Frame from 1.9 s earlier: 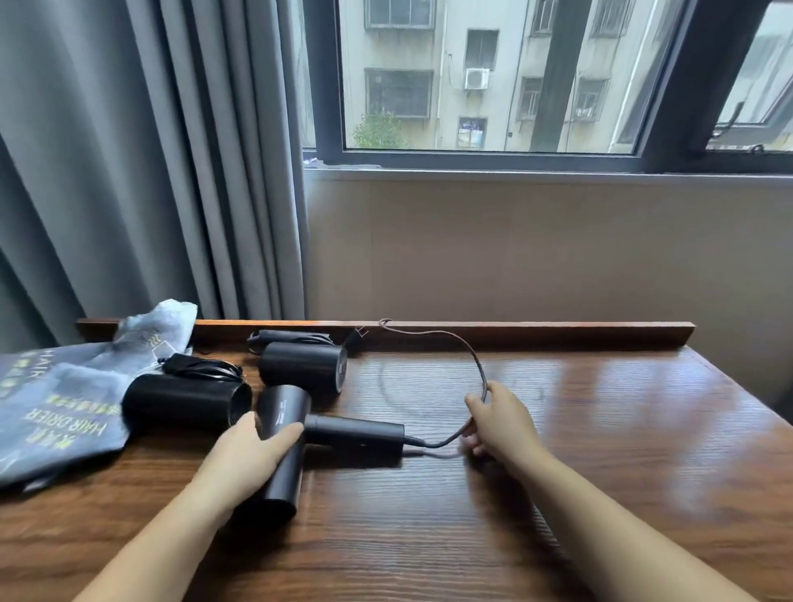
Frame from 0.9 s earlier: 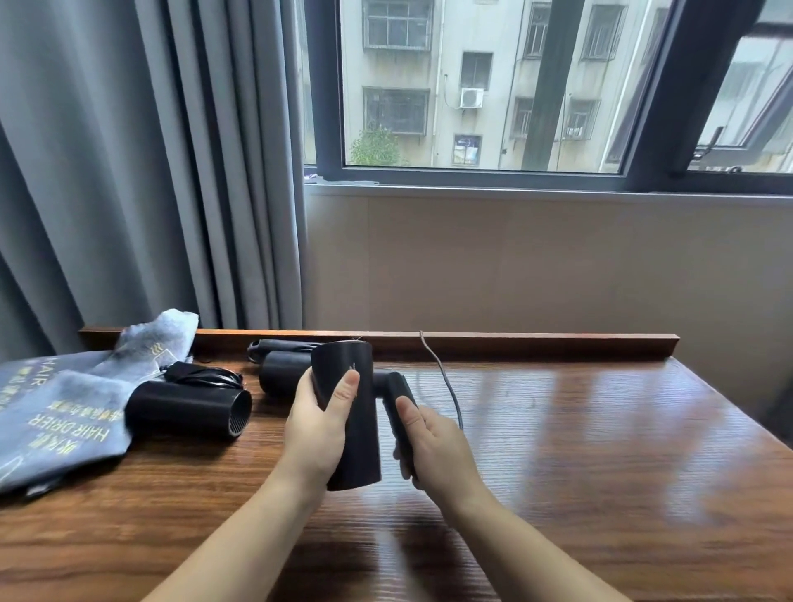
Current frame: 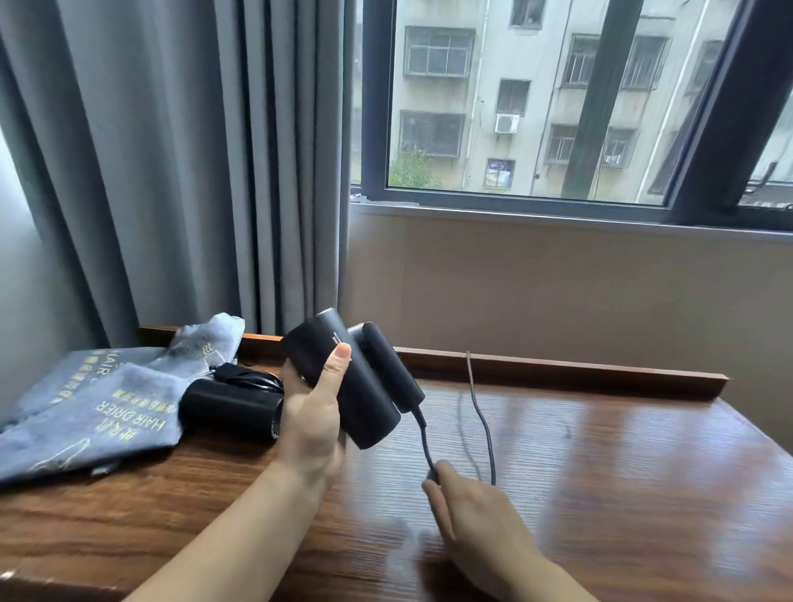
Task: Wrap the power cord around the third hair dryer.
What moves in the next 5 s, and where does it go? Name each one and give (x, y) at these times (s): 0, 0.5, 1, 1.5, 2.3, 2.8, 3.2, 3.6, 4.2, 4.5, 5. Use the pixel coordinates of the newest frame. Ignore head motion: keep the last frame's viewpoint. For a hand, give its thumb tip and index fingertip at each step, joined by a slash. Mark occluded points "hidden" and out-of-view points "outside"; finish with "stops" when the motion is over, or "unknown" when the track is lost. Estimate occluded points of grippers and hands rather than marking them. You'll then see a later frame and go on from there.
black folding hair dryer with cord: (349, 380) (396, 407) (415, 463) (398, 449) (369, 397) (391, 455) (381, 438) (350, 354) (404, 446) (396, 468) (380, 374)
left hand: (349, 345)/(329, 335) (417, 454)/(385, 367) (394, 450)/(429, 436) (403, 415)/(411, 418) (370, 387)/(361, 366) (396, 463)/(400, 411) (377, 421)/(407, 413) (341, 335)/(357, 335) (403, 457)/(417, 403) (397, 458)/(425, 422) (379, 356)/(375, 349)
right hand: (424, 481)/(435, 491) (428, 495)/(417, 508) (471, 403)/(407, 412) (453, 406)/(403, 435) (411, 480)/(409, 474) (428, 443)/(450, 429) (458, 411)/(469, 442) (436, 472)/(453, 490) (461, 418)/(475, 416) (493, 399)/(498, 401) (441, 487)/(460, 495)

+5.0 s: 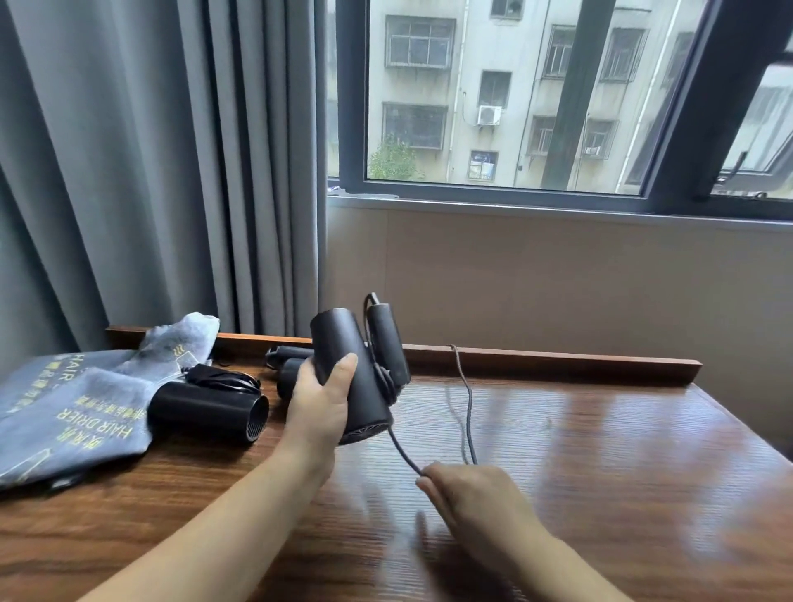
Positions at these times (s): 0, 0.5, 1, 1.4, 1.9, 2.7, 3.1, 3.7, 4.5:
black folding hair dryer with cord: (356, 372) (397, 450) (387, 445) (356, 368) (371, 403) (381, 414) (357, 370) (386, 485) (369, 372)
left hand: (353, 354)/(349, 347) (408, 460)/(412, 405) (383, 419)/(421, 419) (339, 344)/(377, 341) (379, 411)/(363, 362) (377, 399)/(405, 381) (355, 351)/(353, 342) (379, 482)/(411, 430) (374, 357)/(364, 347)
right hand: (420, 485)/(439, 491) (442, 454)/(467, 431) (473, 412)/(472, 427) (461, 445)/(466, 472) (426, 458)/(429, 463) (469, 403)/(480, 424) (418, 476)/(432, 483) (464, 411)/(482, 403) (411, 462)/(421, 472)

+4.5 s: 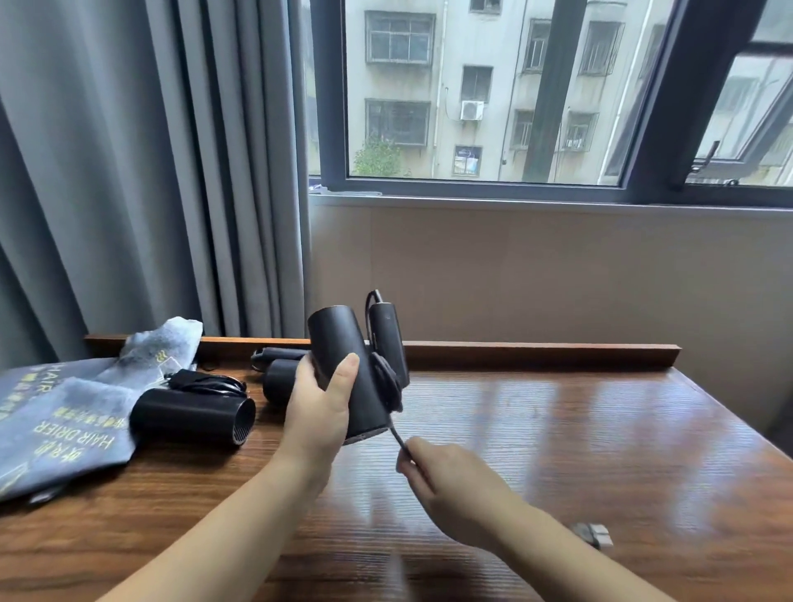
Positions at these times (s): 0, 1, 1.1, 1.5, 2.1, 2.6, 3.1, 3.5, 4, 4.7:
black folding hair dryer with cord: (353, 370) (370, 437) (370, 407) (356, 409) (406, 426) (428, 420) (438, 384) (440, 362) (439, 364) (428, 378)
left hand: (357, 354)/(347, 345) (364, 424)/(393, 401) (365, 393)/(387, 381) (347, 388)/(333, 388) (414, 417)/(390, 428) (413, 443)/(401, 410) (441, 443)/(427, 393) (440, 418)/(427, 373) (438, 421)/(431, 377) (384, 467)/(377, 448)
right hand: (399, 457)/(409, 466) (453, 406)/(444, 418) (442, 417)/(429, 424) (412, 444)/(406, 433) (409, 476)/(451, 396) (459, 450)/(477, 384) (473, 388)/(473, 353) (463, 365)/(473, 336) (460, 365)/(485, 340) (442, 449)/(445, 438)

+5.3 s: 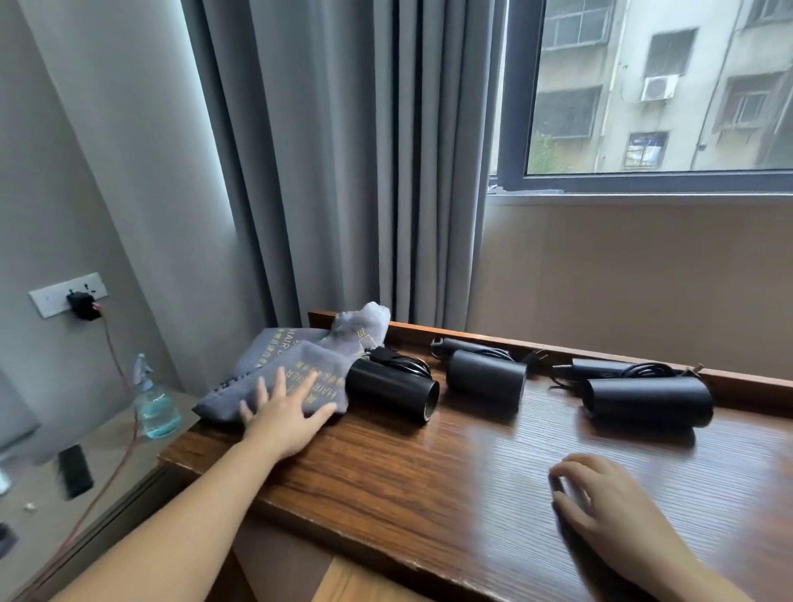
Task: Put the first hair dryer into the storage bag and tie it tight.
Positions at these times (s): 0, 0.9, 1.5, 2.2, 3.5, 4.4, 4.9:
black folding hair dryer with cord: (644, 400) (644, 400) (644, 400) (644, 400) (644, 400) (644, 400) (678, 403)
gray drawstring storage bag: (283, 382) (296, 412) (555, 449) (664, 506) (608, 435) (568, 411) (576, 406)
left hand: (332, 402)/(313, 374) (365, 374)/(370, 375) (602, 343)/(583, 363) (596, 400)/(626, 419) (611, 526)/(617, 496) (570, 503)/(554, 481) (577, 489)/(559, 477)
right hand: (555, 504)/(554, 492) (558, 491)/(554, 481) (603, 448)/(610, 403) (719, 457)/(678, 438) (688, 473)/(676, 453) (647, 418)/(657, 349) (671, 448)/(664, 378)

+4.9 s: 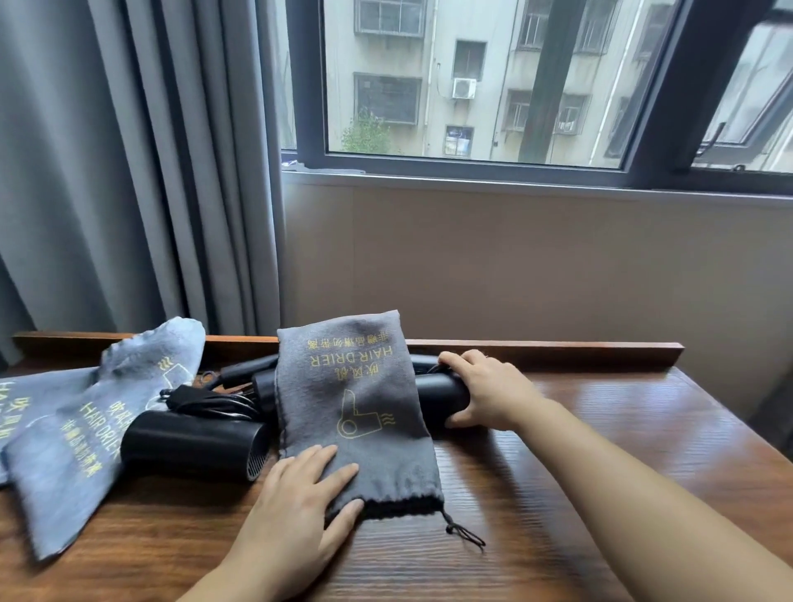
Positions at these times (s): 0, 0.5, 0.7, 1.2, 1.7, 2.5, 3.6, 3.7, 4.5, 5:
black folding hair dryer with cord: (434, 395) (478, 453) (474, 455) (480, 415) (422, 434) (411, 467) outside (438, 598) (415, 498) (438, 515)
gray drawstring storage bag: (357, 410) (331, 427) (331, 427) (331, 427) (331, 427) (331, 427) (333, 424) (331, 425) (315, 440) (360, 437)
left hand: (357, 503)/(348, 487) (428, 509)/(414, 441) (461, 467)/(430, 406) (468, 408)/(441, 371) (395, 385)/(425, 381) (415, 417)/(417, 400) (330, 442)/(333, 451) (335, 436)/(337, 452) (421, 417)/(417, 422) (429, 500)/(430, 488)
right hand: (446, 426)/(441, 358) (483, 483)/(484, 404) (483, 487)/(482, 407) (459, 465)/(486, 386) (509, 424)/(492, 373) (402, 556)/(463, 399) outside/(450, 542) outside/(450, 527) outside/(409, 504) (408, 536)/(434, 468)

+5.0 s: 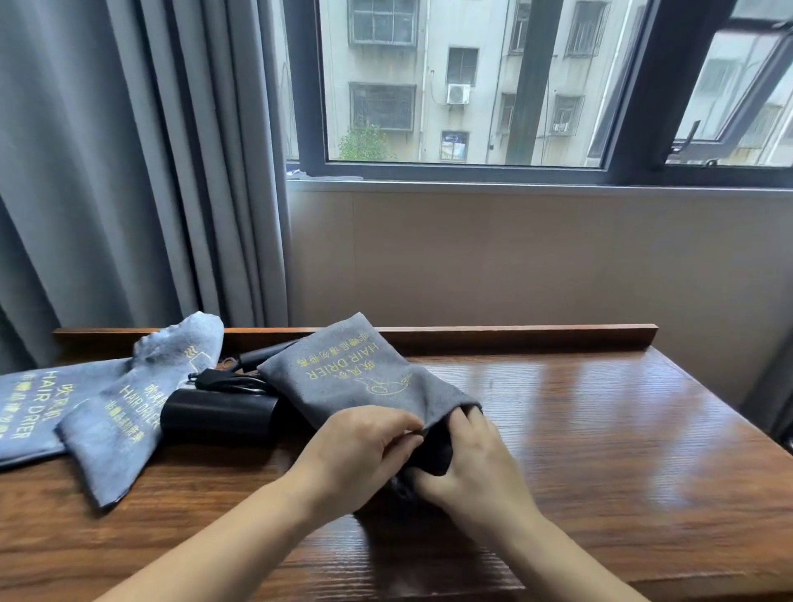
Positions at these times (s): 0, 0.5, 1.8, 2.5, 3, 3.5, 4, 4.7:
black folding hair dryer with cord: (431, 453) (402, 471) hidden hidden hidden hidden hidden hidden
gray drawstring storage bag: (365, 387) (358, 400) (385, 356) (398, 373) (403, 404) (420, 439) (434, 441) (401, 392)
left hand: (423, 438)/(424, 432) (366, 478)/(379, 419) (280, 259)/(315, 237) (221, 239)/(222, 223) (326, 288)/(342, 278) (354, 333)/(331, 354) (387, 363)/(372, 387) (372, 420)/(361, 428)
right hand: (407, 471)/(429, 422) (432, 456)/(437, 453) (470, 269)/(483, 269) (516, 243)/(543, 260) (469, 257)/(481, 286) (408, 338)/(449, 351) (403, 331)/(438, 327) (417, 429)/(461, 411)

